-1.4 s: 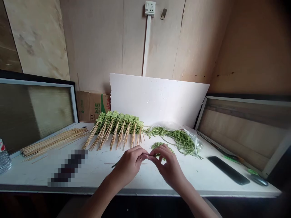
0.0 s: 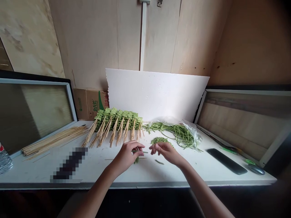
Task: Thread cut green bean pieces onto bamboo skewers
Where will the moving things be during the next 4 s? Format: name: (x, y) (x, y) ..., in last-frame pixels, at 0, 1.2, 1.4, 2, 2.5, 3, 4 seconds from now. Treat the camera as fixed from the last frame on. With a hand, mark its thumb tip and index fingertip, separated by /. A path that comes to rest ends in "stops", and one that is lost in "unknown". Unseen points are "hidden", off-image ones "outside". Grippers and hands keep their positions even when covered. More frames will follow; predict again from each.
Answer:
cut green bean piece: hidden hidden hidden (157, 156) (147, 152) (147, 152) hidden
left hand: (144, 152)/(146, 148) (141, 154)/(147, 159) (141, 148)/(144, 151) (142, 151)/(144, 153) (144, 153)/(149, 146) (145, 153)/(149, 152) (144, 151)/(146, 153)
right hand: (154, 147)/(150, 152) (150, 155)/(150, 160) (151, 152)/(152, 153) (158, 155)/(160, 159) (148, 157)/(147, 152) (149, 154)/(148, 152) (154, 148)/(153, 148)

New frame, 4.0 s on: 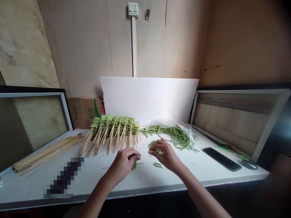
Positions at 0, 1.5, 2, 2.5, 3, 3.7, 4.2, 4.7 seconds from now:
left hand: (139, 156)/(142, 158) (143, 161)/(146, 153) (142, 162)/(145, 168) (140, 160)/(143, 166) (142, 162)/(143, 166) (145, 162)/(147, 153) (144, 158)/(145, 156) (145, 160)/(146, 167)
right hand: (149, 153)/(149, 153) (145, 160)/(145, 161) (145, 161)/(145, 163) (147, 165)/(147, 165) unknown

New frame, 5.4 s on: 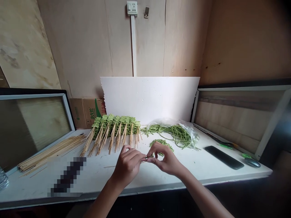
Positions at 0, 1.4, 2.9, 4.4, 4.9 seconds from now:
bamboo skewer with green bean pieces: (130, 165) (134, 165) (139, 144) (140, 146) (140, 146)
left hand: (141, 157)/(146, 160) (138, 158)/(143, 146) (127, 149)/(130, 149) (124, 152)/(131, 152) (124, 152)/(132, 152)
right hand: (147, 161)/(148, 159) (145, 160)/(144, 158) (160, 137)/(158, 138) (159, 140)/(157, 141) (159, 139)/(156, 141)

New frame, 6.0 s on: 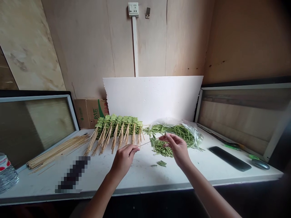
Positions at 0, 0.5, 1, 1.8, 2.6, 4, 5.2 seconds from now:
left hand: (137, 149)/(139, 150) (129, 152)/(137, 151) (135, 149)/(138, 150) (134, 150)/(139, 150) (132, 150)/(138, 152) (134, 147)/(136, 151) (134, 149)/(137, 152)
right hand: (167, 135)/(163, 136) (164, 137)/(162, 138) (164, 137)/(162, 137) (165, 137)/(163, 137) (161, 141)/(160, 141) (154, 153)/(153, 155) (165, 136)/(162, 137)

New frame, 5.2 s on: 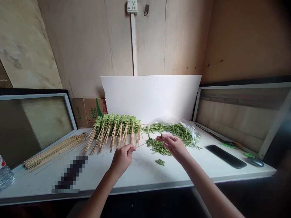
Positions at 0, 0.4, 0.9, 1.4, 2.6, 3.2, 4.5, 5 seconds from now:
cut green bean piece: (161, 136) (160, 137) (159, 136) (160, 135) (160, 134) (153, 140) (154, 144) hidden
right hand: (163, 135)/(160, 136) (162, 136)/(159, 137) (161, 137)/(158, 138) (162, 136)/(160, 136) (161, 135)/(158, 137) (156, 141)/(155, 143) (153, 143)/(154, 144) (156, 142)/(155, 141)

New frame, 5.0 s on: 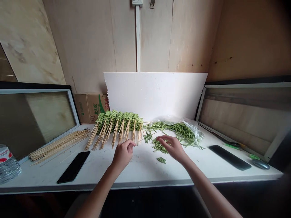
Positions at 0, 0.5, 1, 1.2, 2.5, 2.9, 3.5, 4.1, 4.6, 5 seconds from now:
cut green bean piece: (162, 159) (163, 158) (162, 139) (163, 135) (162, 136) (162, 136) (162, 137) (158, 138) (156, 140) (155, 142)
right hand: (159, 140)/(157, 139) (160, 158)/(165, 156) (161, 139)/(161, 141) (166, 134)/(162, 136) (163, 137)/(161, 135) (163, 137)/(161, 136) (162, 137)/(160, 136) (162, 135)/(160, 138) (160, 138)/(158, 138) (158, 139)/(157, 140)

